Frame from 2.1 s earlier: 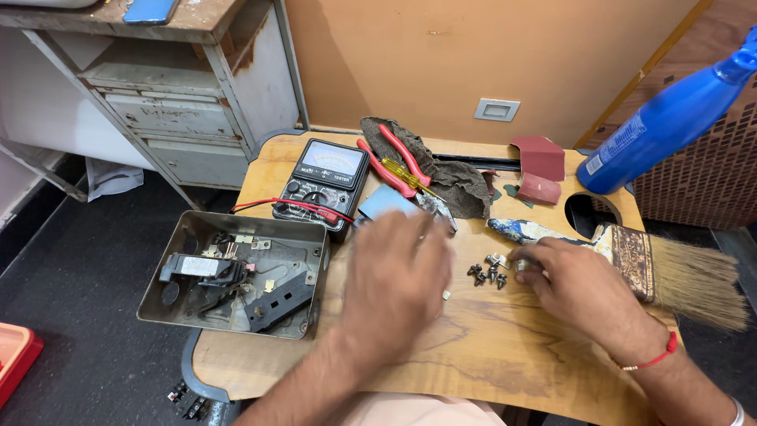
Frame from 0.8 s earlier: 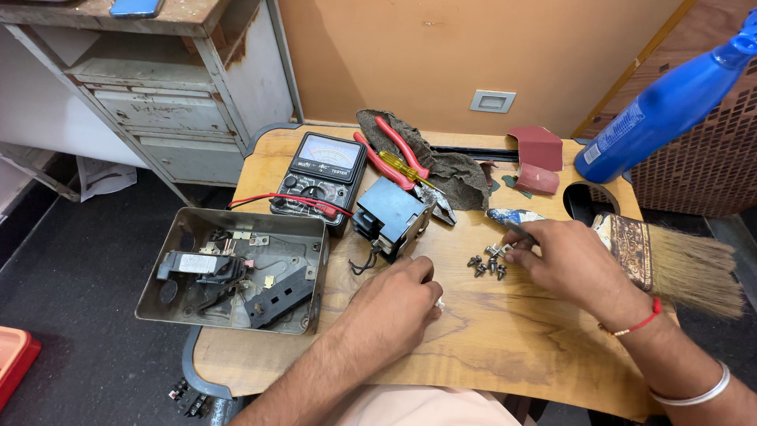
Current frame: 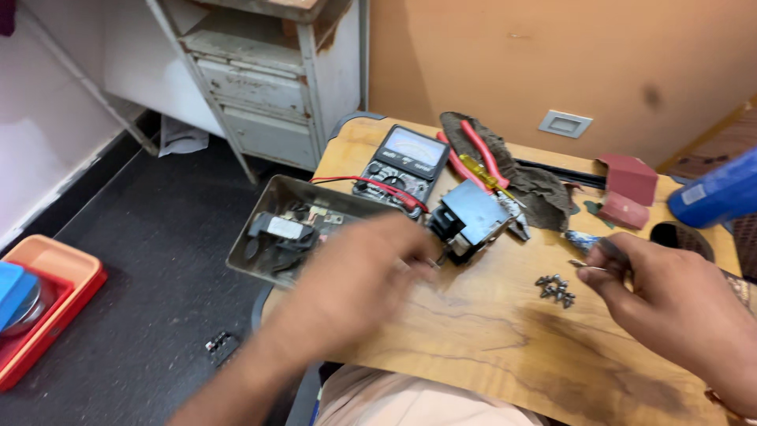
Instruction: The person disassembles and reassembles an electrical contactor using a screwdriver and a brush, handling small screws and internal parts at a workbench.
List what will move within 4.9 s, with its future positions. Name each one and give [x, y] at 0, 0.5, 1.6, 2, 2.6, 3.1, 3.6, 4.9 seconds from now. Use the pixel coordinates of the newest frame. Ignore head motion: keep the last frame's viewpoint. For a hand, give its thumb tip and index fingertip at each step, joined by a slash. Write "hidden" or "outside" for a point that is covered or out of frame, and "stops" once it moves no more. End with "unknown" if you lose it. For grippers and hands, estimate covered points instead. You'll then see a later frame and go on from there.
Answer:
open grey metal box with parts: [302, 237] [302, 237] [313, 242] [310, 241] [307, 241] [295, 242] [309, 247] [317, 273]
amber-handled screwdriver: [615, 252] [418, 209] [632, 289] [609, 285] [527, 220] [376, 163] [609, 260] hidden
bunch of small dark screws: [555, 290] hidden [538, 279] [481, 270] [389, 256] [306, 242] [306, 242] hidden
small metal contact plate: [580, 264] [410, 230] hidden hidden hidden hidden hidden hidden
left hand: [423, 276]/[421, 262] [396, 224]/[393, 212] [281, 249]/[286, 214] [285, 245]/[284, 212] [276, 246]/[281, 215] [264, 242]/[262, 189] [263, 197]/[282, 222] [296, 269]/[297, 284]
right hand: [584, 274]/[599, 271] [417, 236]/[436, 223] [526, 306]/[522, 260] [524, 293]/[529, 272] [437, 235]/[450, 212] [375, 173]/[384, 168] [585, 263]/[580, 274] [664, 320]/[662, 340]

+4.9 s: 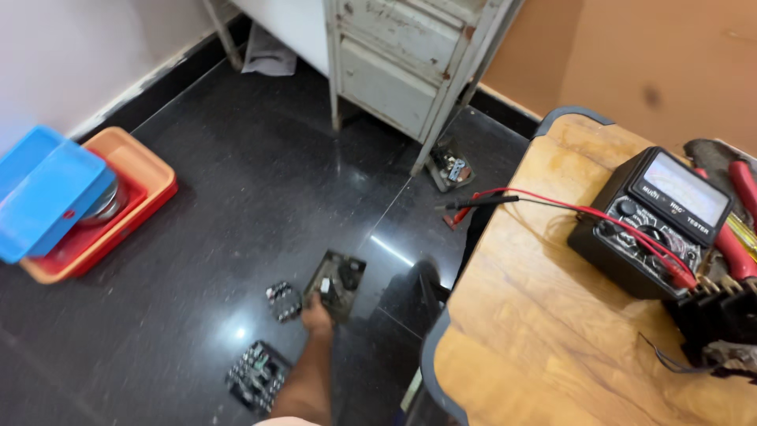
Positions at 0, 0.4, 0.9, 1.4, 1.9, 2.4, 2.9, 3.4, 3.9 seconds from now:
open grey metal box with parts: [335, 285] [342, 302] [291, 364] hidden hidden hidden hidden hidden hidden
amber-handled screwdriver: hidden hidden [702, 335] [609, 264] [600, 299] [638, 293] [644, 297] [646, 299] [635, 293]
black contactor with metal base: [717, 325] [717, 325] [717, 325] [443, 263] [463, 251] [481, 247] [489, 250] [496, 251] [506, 247]
left hand: [313, 282]/[313, 297] [323, 309]/[331, 308] [250, 301]/[244, 296] [473, 314]/[496, 223] [507, 287]/[518, 225] [531, 278]/[542, 220] [534, 283]/[548, 222] [532, 283]/[546, 223] [535, 275]/[540, 222]
right hand: [696, 320]/[694, 340] [693, 319]/[695, 339] [692, 283]/[672, 301] [579, 278]/[572, 269] [615, 322]/[606, 291] [658, 321]/[656, 281] [662, 322]/[668, 287] [664, 325]/[671, 293] [739, 303]/[693, 284]

